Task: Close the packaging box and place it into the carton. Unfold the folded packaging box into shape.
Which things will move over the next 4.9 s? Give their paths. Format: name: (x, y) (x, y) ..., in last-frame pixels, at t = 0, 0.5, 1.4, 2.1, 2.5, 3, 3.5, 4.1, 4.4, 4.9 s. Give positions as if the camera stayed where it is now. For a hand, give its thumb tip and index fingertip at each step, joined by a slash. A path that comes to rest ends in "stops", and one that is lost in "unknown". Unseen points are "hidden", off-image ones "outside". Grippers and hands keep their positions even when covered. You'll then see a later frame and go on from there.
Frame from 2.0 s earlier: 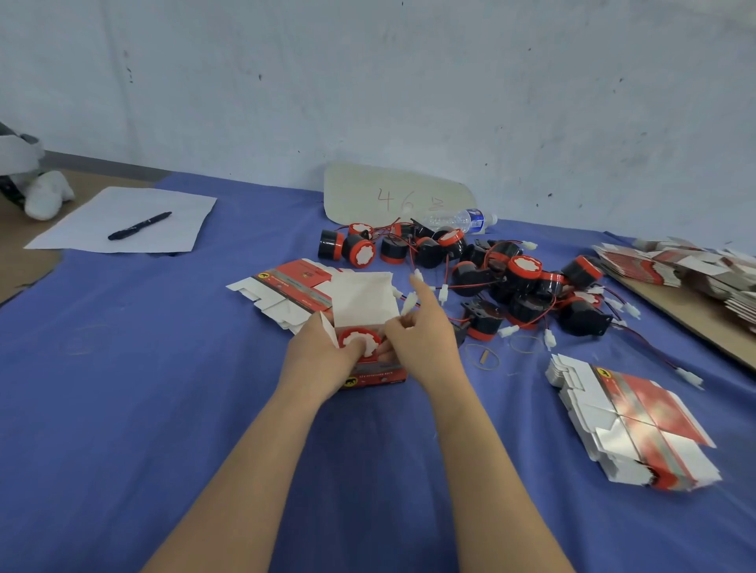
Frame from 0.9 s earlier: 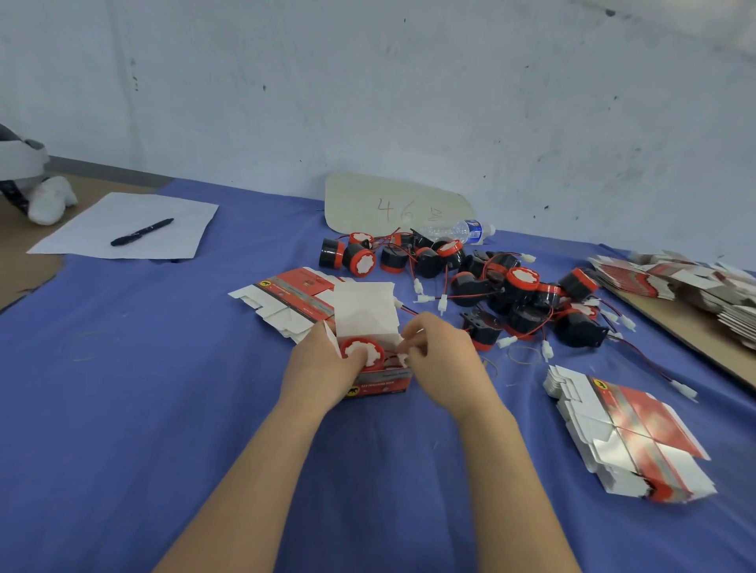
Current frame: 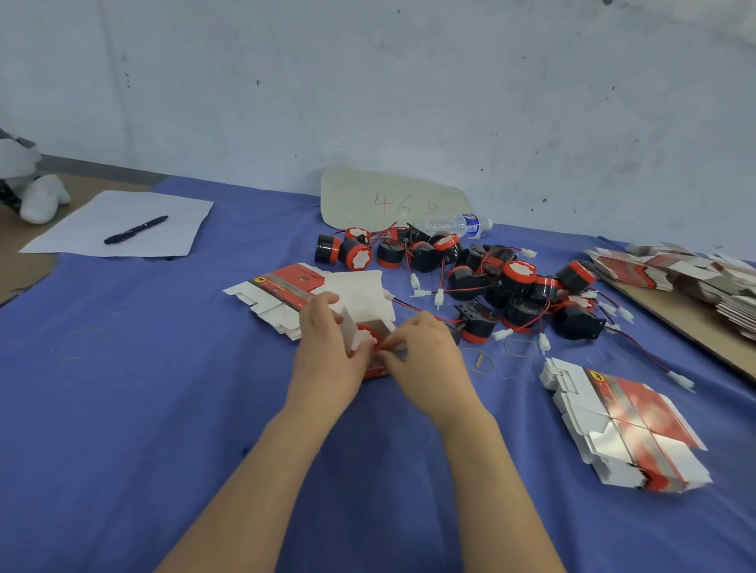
red and white packaging box: (365, 346) (365, 351) (379, 350) (376, 347) (389, 314) outside hidden hidden hidden hidden
red and white packaging box: (626, 417) (626, 417) (626, 417) (626, 417) (626, 417) (626, 417) (626, 417) (635, 411) (635, 410) (661, 389)
left hand: (368, 333)/(338, 294) (344, 332)/(347, 301) (375, 351)/(381, 320) (361, 331)/(348, 302) (363, 302)/(341, 275) outside outside (623, 394)/(589, 381) (616, 403)/(583, 385) (613, 360)/(576, 322)
right hand: (378, 349)/(378, 350) (393, 340)/(391, 319) (387, 348)/(385, 317) (389, 337)/(379, 335) (409, 311)/(405, 292) outside outside (664, 433)/(675, 422) (656, 446)/(675, 435) (683, 424)/(742, 398)

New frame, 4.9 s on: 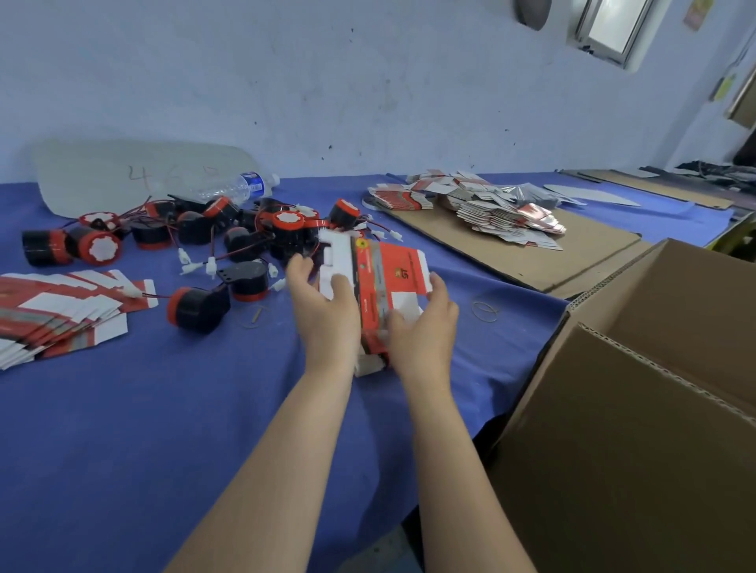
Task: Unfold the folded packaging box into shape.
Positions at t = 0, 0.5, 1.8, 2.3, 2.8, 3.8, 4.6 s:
red and white packaging box: (372, 287) (182, 255) (42, 318) (85, 329) (83, 332) (75, 339) (79, 350)
left hand: (333, 276)/(306, 252) (118, 255)/(131, 241) outside/(13, 265) (8, 298)/outside (18, 306)/(30, 295) (13, 313)/(32, 268) (31, 333)/(20, 320)
right hand: (394, 308)/(428, 274) (212, 272)/(262, 237) (56, 292)/(81, 246) (132, 311)/(122, 282) (125, 313)/(105, 291) (116, 324)/(81, 296) (75, 308)/(79, 314)

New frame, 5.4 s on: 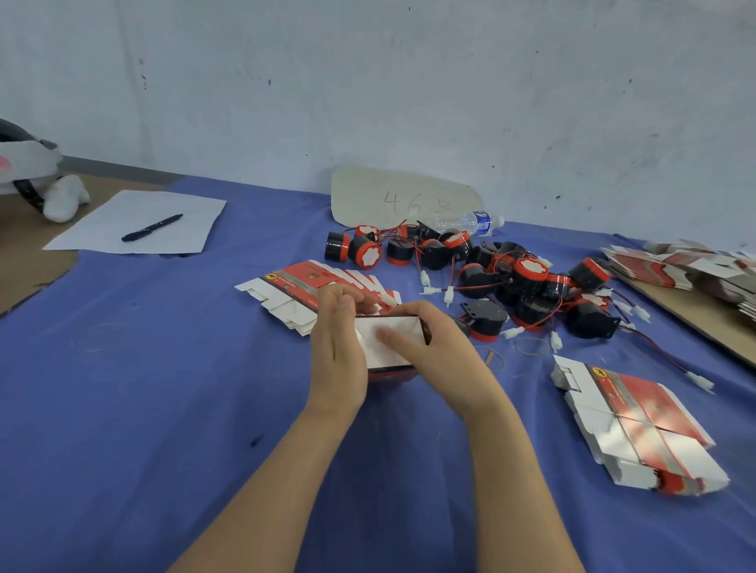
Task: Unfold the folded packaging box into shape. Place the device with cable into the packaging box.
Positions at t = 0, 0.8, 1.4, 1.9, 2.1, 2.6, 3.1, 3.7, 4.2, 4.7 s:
red and white packaging box: (389, 350) (363, 324) (363, 345) (361, 367) (361, 367) (383, 363) (389, 383) (382, 352) (386, 337) (368, 328)
black and red device with cable: (453, 333) (453, 333) (453, 333) (453, 333) (453, 333) (453, 333) (453, 333) (446, 338) (437, 281) (399, 299)
left hand: (346, 300)/(368, 302) (351, 312)/(354, 320) (335, 329)/(329, 303) (320, 312)/(349, 311) (330, 314)/(350, 321) (369, 307)/(372, 309) (356, 300)/(377, 301) (351, 328)/(359, 302) (374, 317)/(364, 309) (381, 328)/(376, 311)
right hand: (381, 326)/(383, 314) (379, 327)/(379, 313) (370, 333)/(371, 352) (368, 335)/(350, 326) (348, 380)/(344, 327) (382, 316)/(377, 308) (398, 334)/(399, 345) (428, 346)/(460, 313) (408, 280)/(460, 244) (368, 300)/(408, 262)

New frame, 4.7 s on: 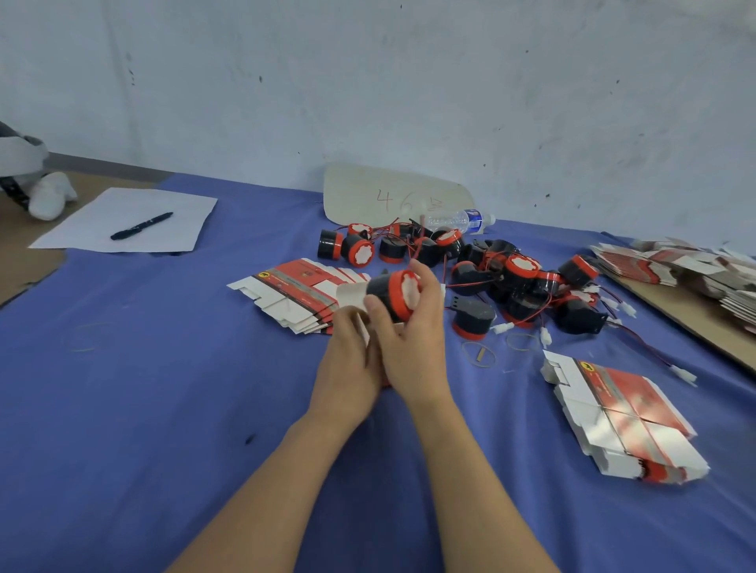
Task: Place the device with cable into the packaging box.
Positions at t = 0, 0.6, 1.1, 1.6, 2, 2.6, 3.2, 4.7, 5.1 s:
red and white packaging box: (363, 325) (389, 349) (365, 336) (370, 340) (369, 310) (387, 325) stops
black and red device with cable: (395, 295) (452, 314) (383, 320) (375, 340) (373, 328) (389, 331) (377, 334) (381, 327) (390, 337)
left hand: (376, 326)/(371, 308) (370, 321)/(360, 312) (340, 317)/(351, 302) (341, 319)/(350, 300) (433, 323)/(422, 313) (395, 330)/(387, 318) (408, 362)/(401, 321) (408, 344)/(410, 320) (412, 351)/(421, 333)
right hand: (363, 298)/(403, 259) (427, 297)/(449, 298) (367, 317)/(395, 290) (387, 327)/(378, 331) (404, 336)/(400, 328) (408, 323)/(402, 321) (423, 305)/(439, 276) (418, 312)/(419, 343) (410, 322)/(422, 361)

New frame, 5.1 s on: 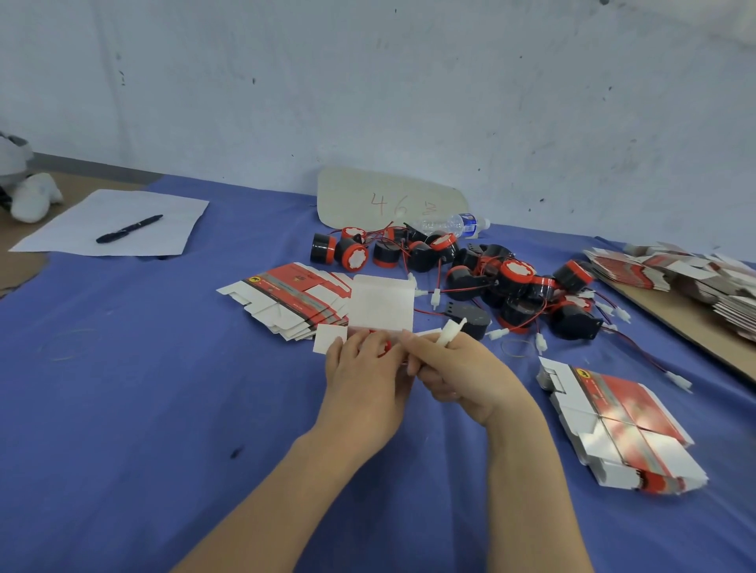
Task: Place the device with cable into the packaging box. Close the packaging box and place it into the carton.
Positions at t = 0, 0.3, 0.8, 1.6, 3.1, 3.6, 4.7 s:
red and white packaging box: (383, 332) (386, 333) (395, 341) (392, 331) (400, 333) (401, 333) (393, 351)
left hand: (403, 358)/(413, 340) (409, 354)/(419, 347) (401, 341)/(397, 341) (410, 370)/(421, 345) (409, 366)/(421, 348) (406, 359)/(411, 337) (371, 337)/(379, 307)
right hand: (401, 329)/(414, 369) (415, 315)/(421, 340) (420, 312)/(431, 321) (409, 326)/(400, 346) (410, 333)/(408, 353) (415, 334)/(413, 339) (404, 339)/(427, 316)

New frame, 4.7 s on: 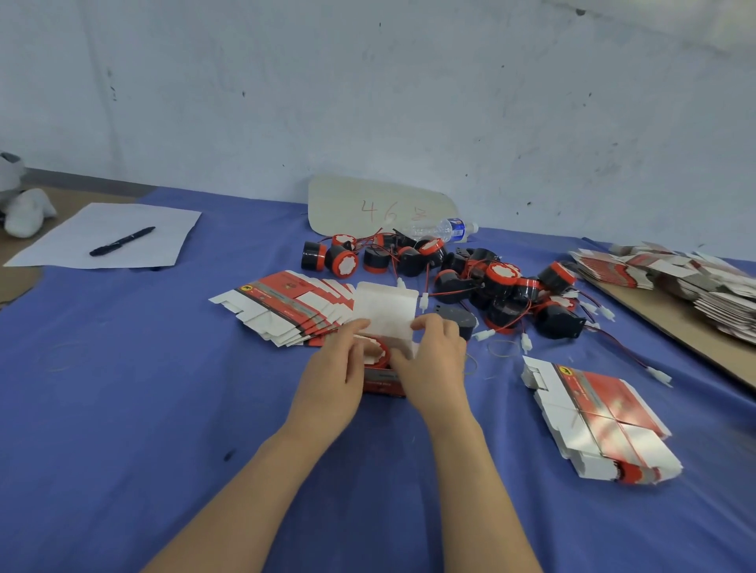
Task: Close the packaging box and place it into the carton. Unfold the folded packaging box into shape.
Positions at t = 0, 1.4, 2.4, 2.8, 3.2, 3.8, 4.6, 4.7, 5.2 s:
red and white packaging box: (380, 353) (372, 361) (369, 358) (368, 336) outside hidden hidden hidden hidden
red and white packaging box: (601, 415) (601, 415) (601, 415) (601, 415) (601, 415) (601, 415) (634, 351) (644, 323) (379, 284)
left hand: (359, 341)/(367, 312) (345, 334)/(358, 337) (351, 343)/(335, 312) (348, 330)/(333, 308) outside outside (584, 350)/(540, 320) (575, 318)/(560, 297) (320, 248)/(326, 251)
right hand: (392, 343)/(414, 319) (379, 366)/(376, 328) (384, 344)/(383, 328) (393, 333)/(387, 311) outside outside (651, 408)/(688, 376) (631, 378)/(691, 341) (440, 278)/(438, 284)

